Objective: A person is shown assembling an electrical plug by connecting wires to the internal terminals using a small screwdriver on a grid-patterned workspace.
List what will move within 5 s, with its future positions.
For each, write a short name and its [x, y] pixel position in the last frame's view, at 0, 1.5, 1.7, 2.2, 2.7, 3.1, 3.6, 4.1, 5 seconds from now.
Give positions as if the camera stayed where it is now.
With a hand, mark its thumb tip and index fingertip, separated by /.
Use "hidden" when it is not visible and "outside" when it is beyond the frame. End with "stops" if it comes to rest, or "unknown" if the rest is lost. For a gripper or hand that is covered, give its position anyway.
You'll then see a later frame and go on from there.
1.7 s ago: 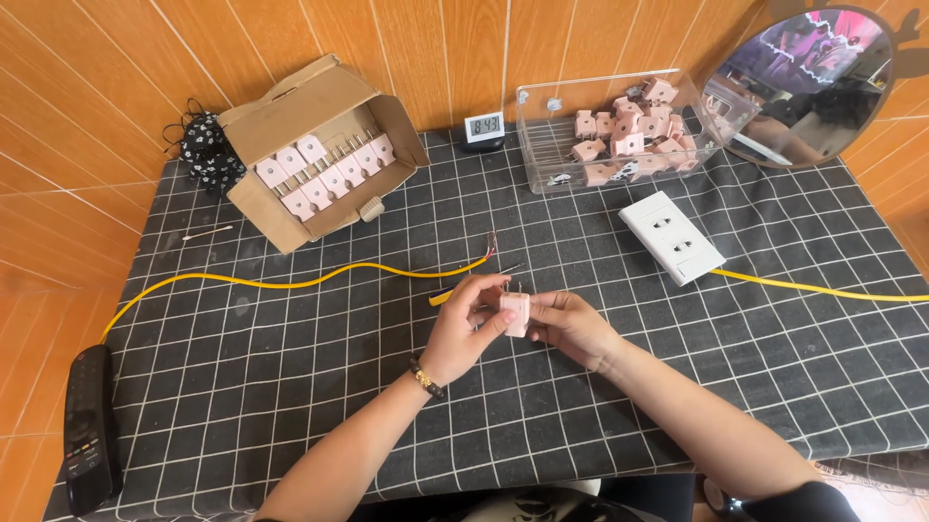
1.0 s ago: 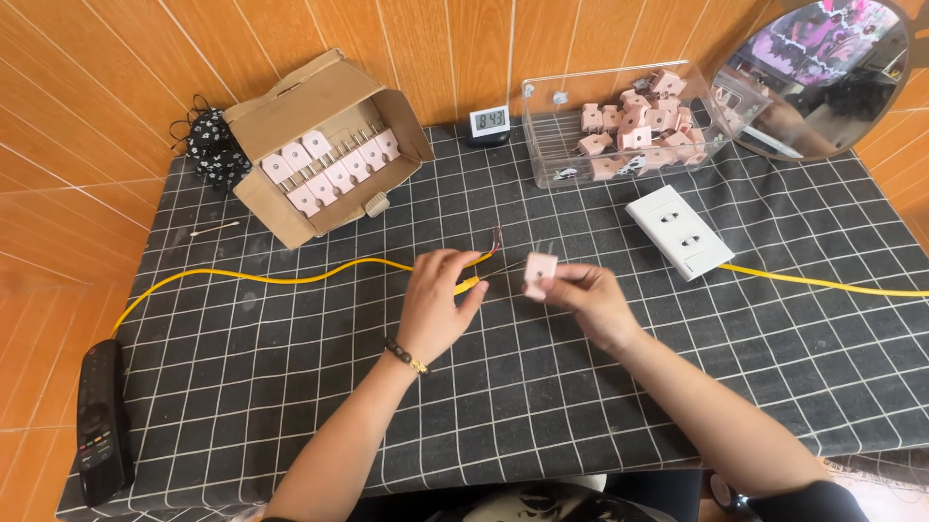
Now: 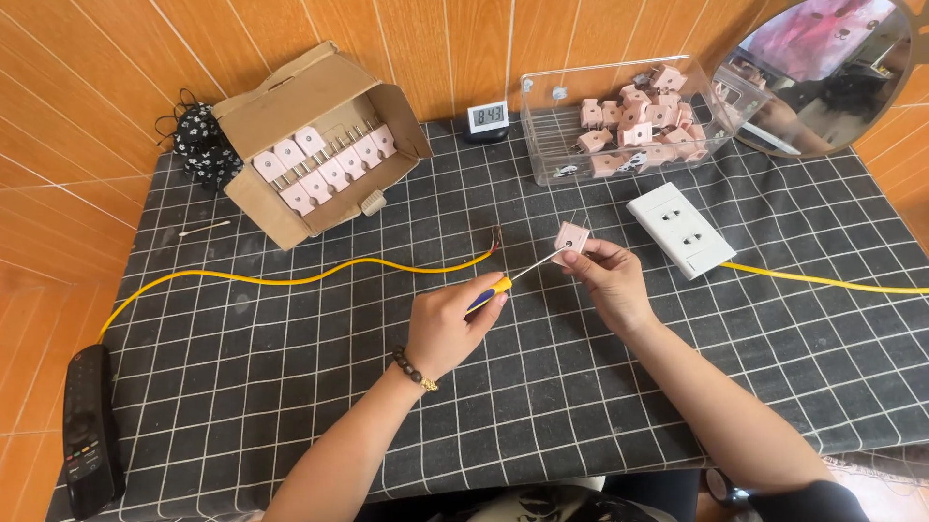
pink electrical plug: [570, 244] [563, 249] [564, 249] [556, 253] [556, 252] [560, 251] [567, 247] [571, 251] [555, 261]
left hand: [500, 299]/[501, 278] [486, 284]/[489, 264] [491, 287]/[497, 276] [493, 288]/[491, 264] [495, 290]/[495, 277] [498, 294]/[497, 280] [485, 284]/[503, 294] [500, 300]/[508, 287] [499, 308]/[504, 291]
right hand: [562, 253]/[565, 243] [554, 269]/[573, 255] [556, 266]/[575, 254] [552, 271]/[568, 258] [550, 271]/[565, 258] [552, 269]/[568, 256] [558, 265]/[577, 251] [562, 271]/[580, 253] [550, 281]/[563, 266]

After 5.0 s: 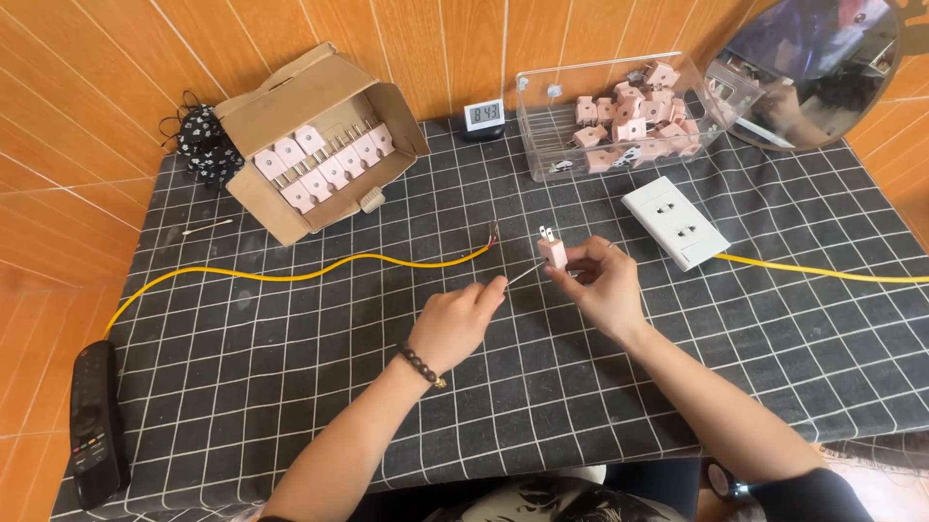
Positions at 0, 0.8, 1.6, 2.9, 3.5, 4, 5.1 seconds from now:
pink electrical plug: [552, 252] [561, 254] [548, 251] [558, 243] [562, 244] [566, 240] [557, 246]
yellow-handled screwdriver: [505, 287] [511, 296] [504, 290] [492, 278] [491, 271] [500, 288] [485, 271]
left hand: [498, 299]/[502, 282] [502, 300]/[527, 310] [506, 299]/[510, 285] [493, 286]/[480, 280] [485, 276]/[497, 262] [480, 278]/[502, 276] [477, 269]/[481, 263]
right hand: [547, 272]/[560, 257] [552, 274]/[569, 255] [545, 269]/[555, 256] [545, 264]/[560, 245] [549, 265]/[566, 250] [556, 259]/[576, 243] [550, 268]/[567, 251]

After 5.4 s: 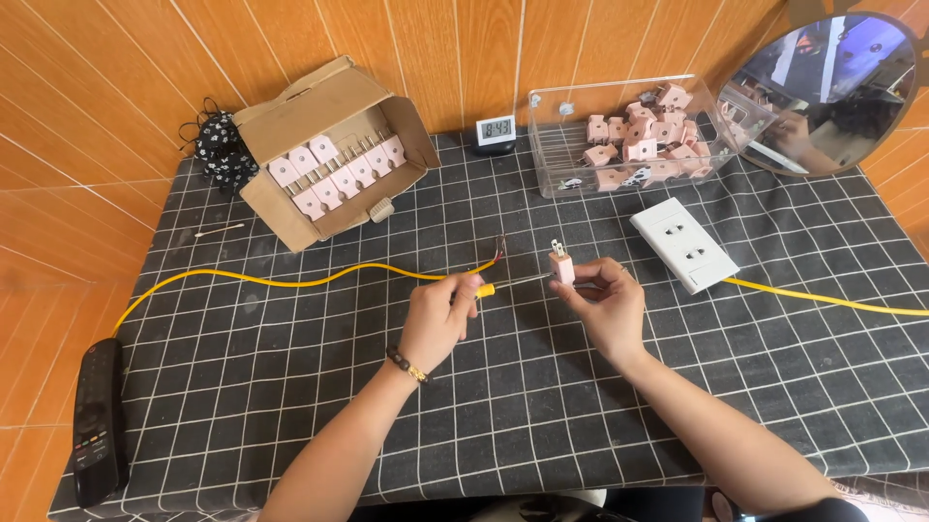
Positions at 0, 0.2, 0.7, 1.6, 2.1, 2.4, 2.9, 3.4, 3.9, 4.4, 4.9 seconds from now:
pink electrical plug: [560, 267] [564, 266] [569, 263] [565, 265] [566, 265] [563, 267] [579, 276] [488, 250] [422, 197] [375, 160] [341, 132]
left hand: [474, 278]/[480, 293] [485, 289]/[493, 276] [489, 291]/[496, 281] [485, 290]/[499, 289] [486, 286]/[494, 276] [491, 291]/[499, 282] [501, 307]/[501, 284] [472, 261]/[475, 242] [362, 148]/[362, 153] [371, 141]/[370, 146] [376, 147]/[364, 143]
right hand: [553, 287]/[572, 272] [553, 287]/[572, 272] [559, 282]/[578, 268] [557, 285]/[576, 270] [558, 285]/[579, 270] [554, 287]/[572, 271] [562, 287]/[577, 274] [534, 318]/[531, 283] [531, 325]/[522, 318] stops

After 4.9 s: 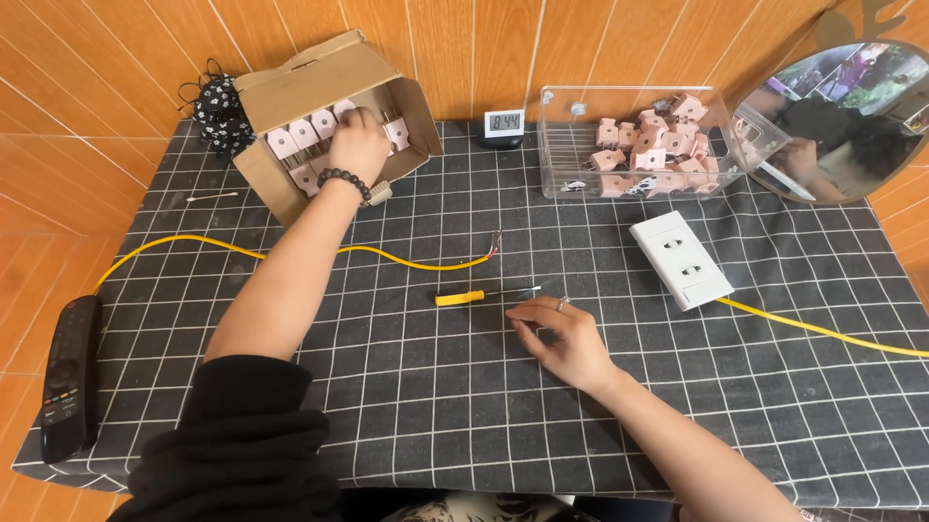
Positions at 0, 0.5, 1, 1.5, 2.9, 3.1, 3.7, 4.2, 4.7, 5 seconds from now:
yellow-handled screwdriver: [479, 294] [502, 295] [487, 289] [484, 286] [469, 279] [474, 280] [478, 288] [478, 284] [484, 290] [484, 296]
pink electrical plug: [607, 132] [607, 132] [607, 132] [607, 128] [535, 267] [540, 264] [557, 271] [546, 267] [549, 271] [552, 274]
left hand: [380, 129]/[368, 124] [478, 304]/[482, 292] [463, 305]/[480, 285] [463, 303]/[481, 278] [469, 291]/[475, 271] [468, 290]/[476, 273] [472, 296]/[482, 281] [468, 295]/[484, 279] [469, 299]/[492, 290] [470, 307]/[495, 299]
right hand: [515, 321]/[509, 317] [524, 317]/[517, 309] [588, 222]/[579, 217] [593, 132]/[624, 121] [550, 277]/[527, 263] [554, 277]/[531, 260] [538, 288]/[537, 274] [563, 264]/[536, 254] [565, 263]/[538, 274] [569, 258]/[538, 270]

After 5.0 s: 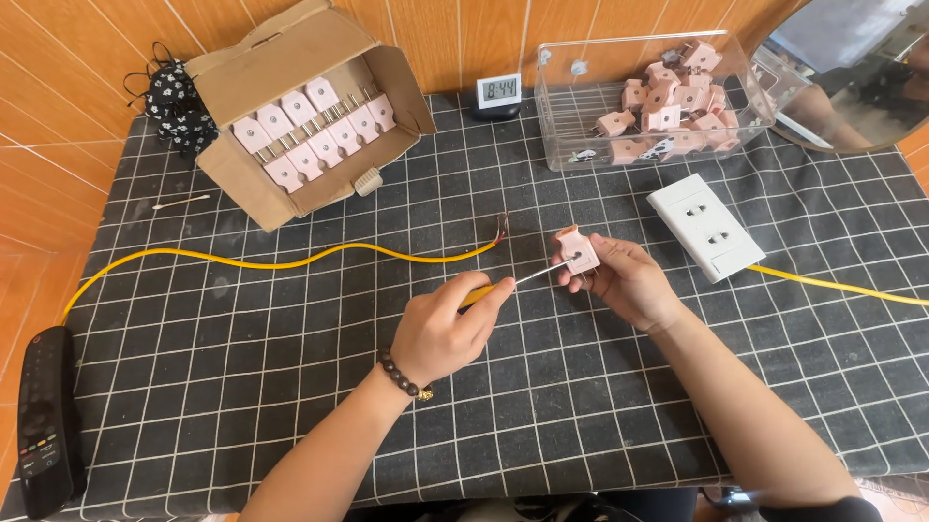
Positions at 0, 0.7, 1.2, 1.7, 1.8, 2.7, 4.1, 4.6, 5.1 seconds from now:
yellow-handled screwdriver: [507, 286] [507, 286] [507, 276] [515, 290] [514, 288] [511, 289] [519, 294] [523, 299] [515, 300]
left hand: [489, 298]/[517, 287] [503, 298]/[513, 278] [497, 290]/[509, 263] [505, 299]/[518, 282] [504, 297]/[520, 280] [505, 297]/[513, 279] [513, 308]/[523, 286] [514, 309]/[525, 288] [509, 293]/[519, 313]
right hand: [592, 233]/[557, 248] [583, 241]/[559, 234] [594, 230]/[565, 224] [611, 229]/[570, 226] [611, 228]/[570, 226] [582, 251]/[572, 225] [617, 236]/[574, 233] [598, 239]/[564, 250] [591, 255]/[570, 259]

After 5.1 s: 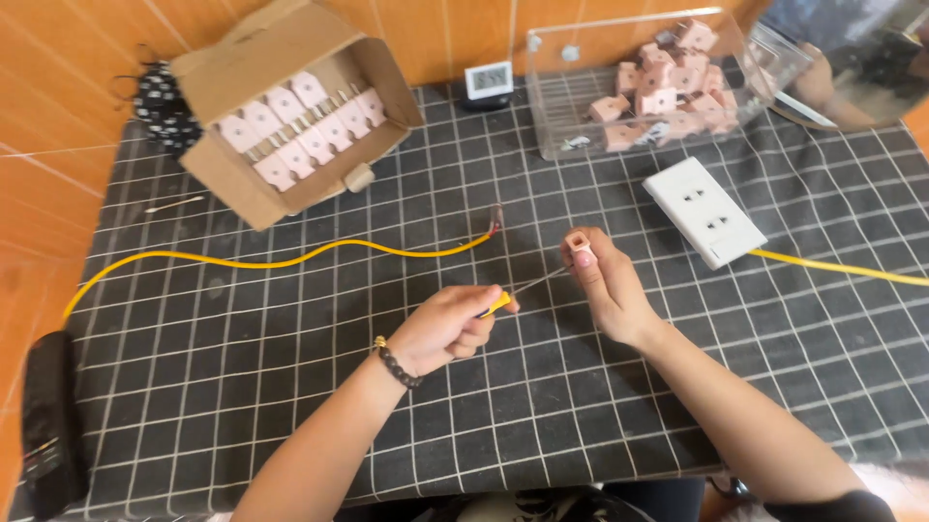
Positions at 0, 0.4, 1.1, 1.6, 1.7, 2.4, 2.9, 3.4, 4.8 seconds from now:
yellow-handled screwdriver: [505, 297] [509, 280] [502, 284] [502, 280] [501, 279] [503, 279] [502, 280] [493, 280] [502, 280]
left hand: [499, 290]/[510, 310] [489, 284]/[502, 276] [509, 294]/[510, 272] [493, 288]/[505, 260] [487, 275]/[502, 266] [492, 289]/[504, 270] [492, 283]/[504, 267] [476, 271]/[487, 268] [506, 288]/[504, 263]

